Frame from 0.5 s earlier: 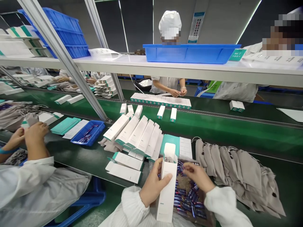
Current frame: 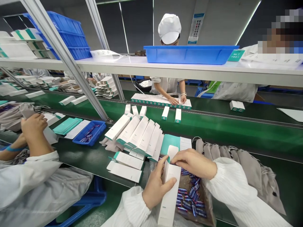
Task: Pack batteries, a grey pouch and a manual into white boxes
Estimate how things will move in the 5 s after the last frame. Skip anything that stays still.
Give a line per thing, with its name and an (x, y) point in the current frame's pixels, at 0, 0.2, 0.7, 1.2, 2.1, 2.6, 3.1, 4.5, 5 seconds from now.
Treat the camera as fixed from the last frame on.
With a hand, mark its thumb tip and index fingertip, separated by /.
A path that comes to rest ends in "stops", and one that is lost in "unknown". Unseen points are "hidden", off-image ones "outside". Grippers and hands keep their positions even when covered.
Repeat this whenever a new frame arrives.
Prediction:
white box with teal ends: (169, 193) (164, 192) (168, 193) (173, 189) (178, 173) (186, 132) (193, 117) stops
teal user manual: (170, 143) (170, 143) (170, 143) (170, 143) (170, 143) (170, 143) (170, 143) (169, 181) (165, 183)
left hand: (174, 181)/(167, 157) (171, 178)/(168, 159) (175, 180)/(168, 164) (178, 182)/(172, 162) (182, 179)/(176, 167) (165, 167)/(164, 159) (169, 185)/(167, 184) (167, 185)/(172, 178) (163, 183)/(166, 180)
right hand: (176, 163)/(171, 168) (177, 165)/(168, 170) (174, 161)/(168, 157) (177, 163)/(176, 162) (182, 170)/(177, 169) (194, 137)/(194, 139) (170, 130)/(171, 129) (187, 142)/(188, 138) (188, 143)/(188, 140)

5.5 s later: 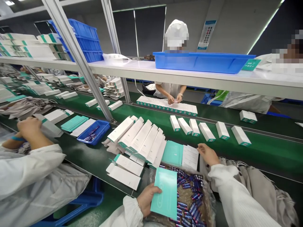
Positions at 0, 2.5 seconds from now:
teal user manual: (165, 193) (175, 174)
white printed leaflet: (190, 158) (170, 184)
left hand: (162, 194)/(164, 186) (169, 185)/(178, 183)
right hand: (198, 149)/(197, 147) (193, 200)/(181, 187)

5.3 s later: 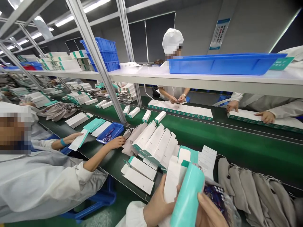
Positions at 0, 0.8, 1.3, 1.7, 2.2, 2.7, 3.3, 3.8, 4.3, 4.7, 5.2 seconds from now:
white box with teal ends: (173, 184) (185, 186) (197, 201) (195, 205) (202, 222) outside outside outside (195, 224) (211, 213) (196, 128)
teal user manual: (188, 197) (205, 168) hidden hidden hidden hidden hidden hidden hidden hidden hidden
grey drawstring pouch: (181, 189) (224, 165) (197, 186) (178, 171) (187, 178) hidden hidden hidden hidden hidden hidden
left hand: (181, 198)/(179, 182) (178, 192)/(181, 175) (193, 215)/(190, 185) (182, 186)/(180, 177) (190, 194)/(186, 182) (193, 200)/(183, 170) (190, 196)/(190, 182) (193, 204)/(184, 177) (192, 201)/(187, 180) (204, 207)/(196, 187) (177, 192)/(177, 185)
right hand: (200, 198)/(186, 183) (205, 175)/(206, 162) (199, 189)/(194, 183) (203, 201)/(198, 198) (205, 219)/(200, 214) (197, 181)/(193, 181) (200, 172)/(191, 166) (189, 189)/(183, 180) (189, 186)/(184, 183) (202, 194)/(194, 178) (199, 139)/(199, 141)

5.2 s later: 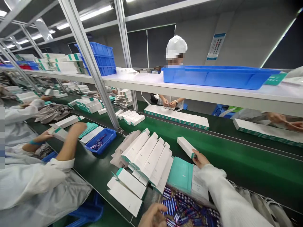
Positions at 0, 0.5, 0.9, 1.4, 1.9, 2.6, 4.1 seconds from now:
teal user manual: (181, 174) (181, 174) (182, 178) outside outside (166, 225) (170, 218)
white printed leaflet: (206, 187) (206, 187) (206, 187) (206, 187) (202, 176) outside outside
right hand: (195, 152)/(194, 154) (180, 164)/(180, 162) (188, 171)/(188, 171) outside (203, 169)/(207, 168) (187, 219)/outside (185, 224)/outside

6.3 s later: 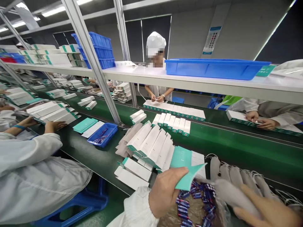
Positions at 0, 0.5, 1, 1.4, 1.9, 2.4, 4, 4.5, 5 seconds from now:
teal user manual: (188, 177) (177, 185) (205, 192) (179, 192) (178, 190) (184, 201) hidden hidden (190, 179)
white printed leaflet: (199, 172) (185, 199) (189, 188) (184, 204) (180, 201) hidden hidden hidden hidden
grey drawstring pouch: hidden (216, 216) outside (200, 208) (191, 204) (190, 205) hidden hidden (199, 180)
left hand: (181, 181)/(189, 169) (184, 190)/(191, 190) (184, 189)/(189, 189) (186, 196)/(190, 191) (186, 196)/(192, 189) (190, 215)/(192, 186) (139, 160)/(141, 151) unknown

